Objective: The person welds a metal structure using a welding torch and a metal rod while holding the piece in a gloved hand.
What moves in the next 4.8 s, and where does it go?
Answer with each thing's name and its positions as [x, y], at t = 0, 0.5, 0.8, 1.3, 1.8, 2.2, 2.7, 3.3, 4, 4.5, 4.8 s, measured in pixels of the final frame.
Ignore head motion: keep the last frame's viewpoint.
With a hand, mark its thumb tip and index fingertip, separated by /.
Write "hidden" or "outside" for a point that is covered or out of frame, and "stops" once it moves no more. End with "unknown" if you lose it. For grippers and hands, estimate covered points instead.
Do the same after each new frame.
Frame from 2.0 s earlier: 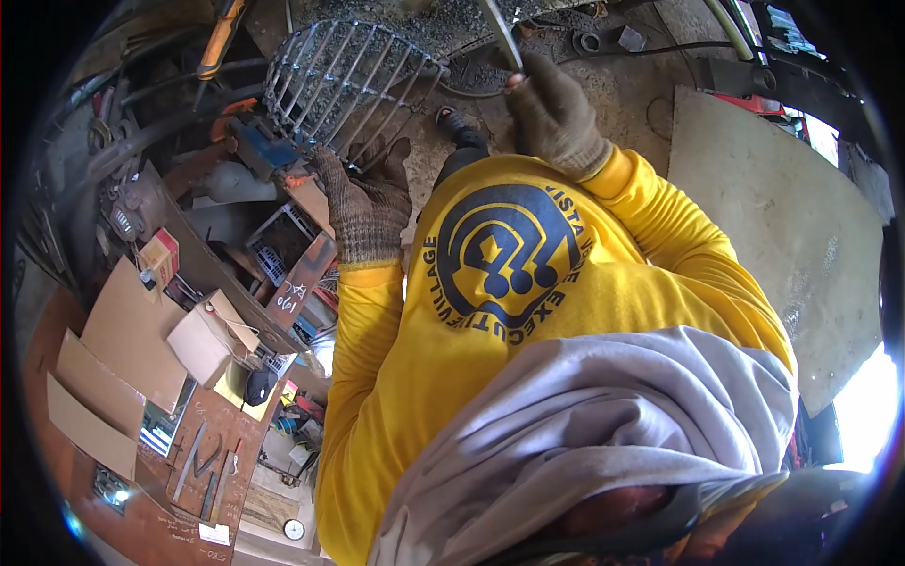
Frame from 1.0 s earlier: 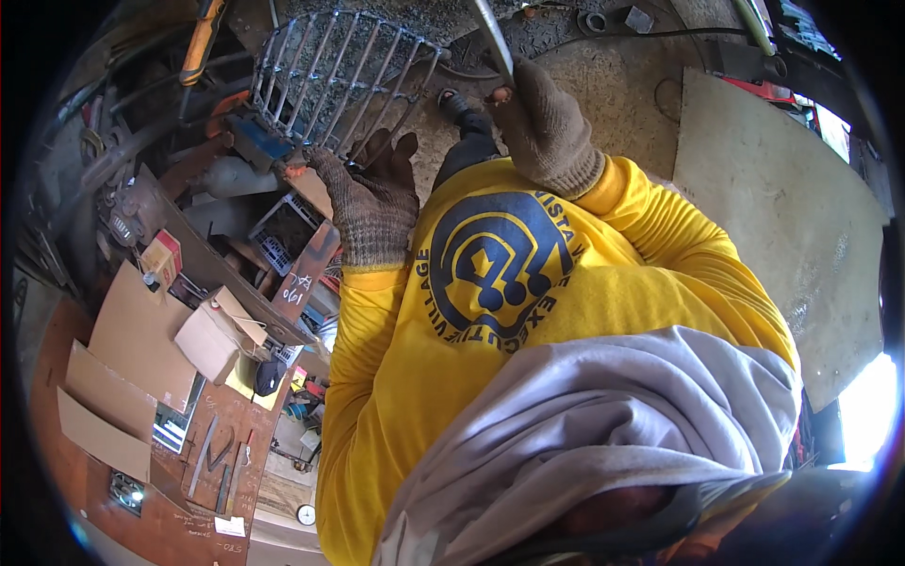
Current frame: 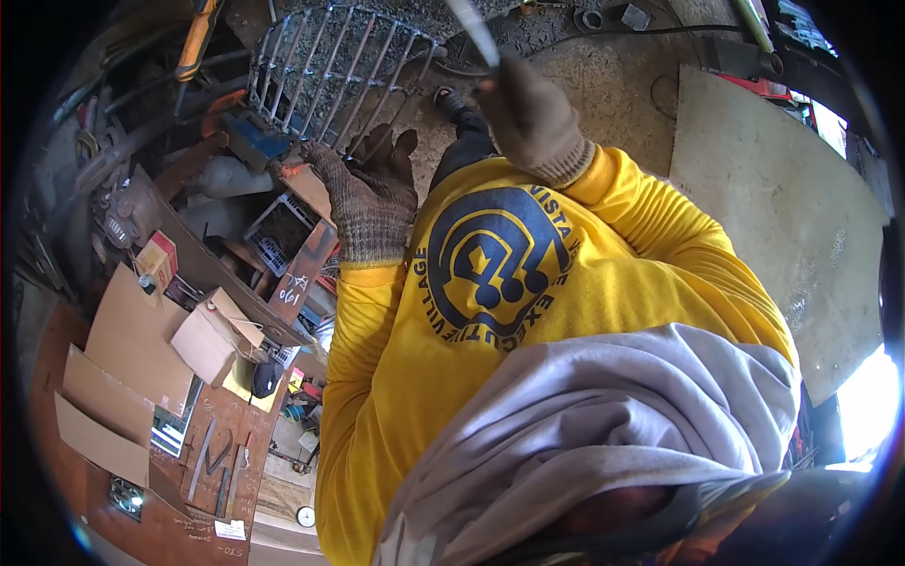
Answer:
welded metal wire cage: [339, 76] [334, 77] [335, 84] [329, 93] [312, 99] [278, 124] [280, 126] [265, 129] [270, 119] [256, 92] [283, 72]
metal-handled chipping hammer: [477, 31] [487, 34] [568, 6] [578, 3] [588, 0] [588, 0] [588, 0] [588, 0] [588, 0] outside [574, 4]
left hand: [307, 147]/[358, 123] [306, 148]/[358, 125] [311, 153]/[363, 129] [298, 157]/[336, 127] [281, 168]/[303, 151] [239, 209]/[255, 190] [227, 228]/[234, 193] [200, 261]/[196, 195] [212, 245]/[204, 195] [221, 169]/[193, 157] [255, 138]/[220, 128]
right hand: [485, 94]/[489, 53] [481, 90]/[484, 54] [545, 23]/outside outside outside unknown

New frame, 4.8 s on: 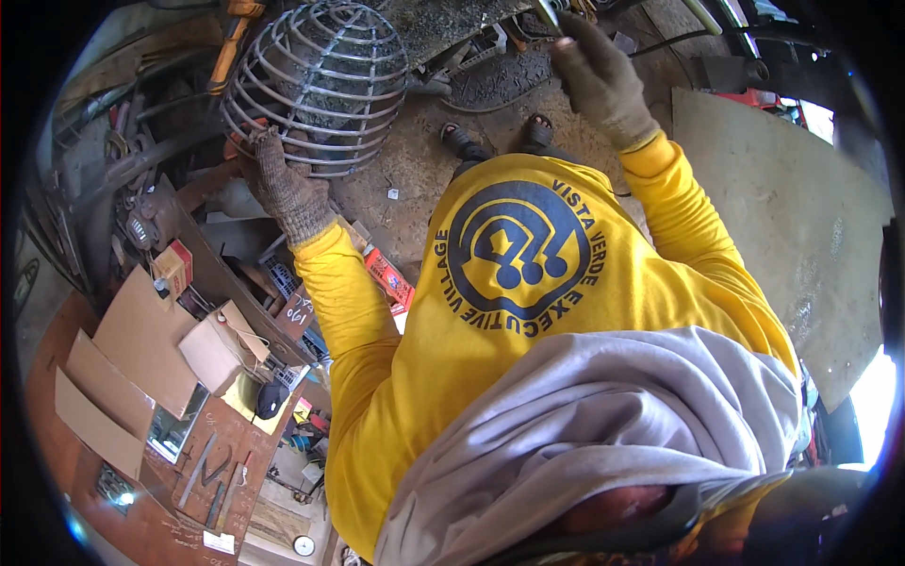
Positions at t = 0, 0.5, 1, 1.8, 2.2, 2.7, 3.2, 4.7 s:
welded metal wire cage: [317, 88] [340, 102] [346, 102] [345, 103] [346, 101] [341, 99] [313, 112] [279, 118]
metal-handled chipping hammer: [549, 17] [505, 60] [479, 72] [519, 73] [496, 72] [511, 54] hidden hidden
left hand: [289, 143]/[257, 132] [282, 130]/[266, 119] [285, 129]/[262, 120] [283, 129]/[260, 120] [279, 131]/[264, 122] [278, 128]/[277, 113] [224, 184]/[247, 130] [191, 283]/[187, 187]
right hand: [556, 50]/[549, 36] [518, 113]/[514, 92] [513, 125]/[509, 98] [526, 122]/[525, 87] [519, 125]/[520, 92] [526, 107]/[527, 77] outside outside

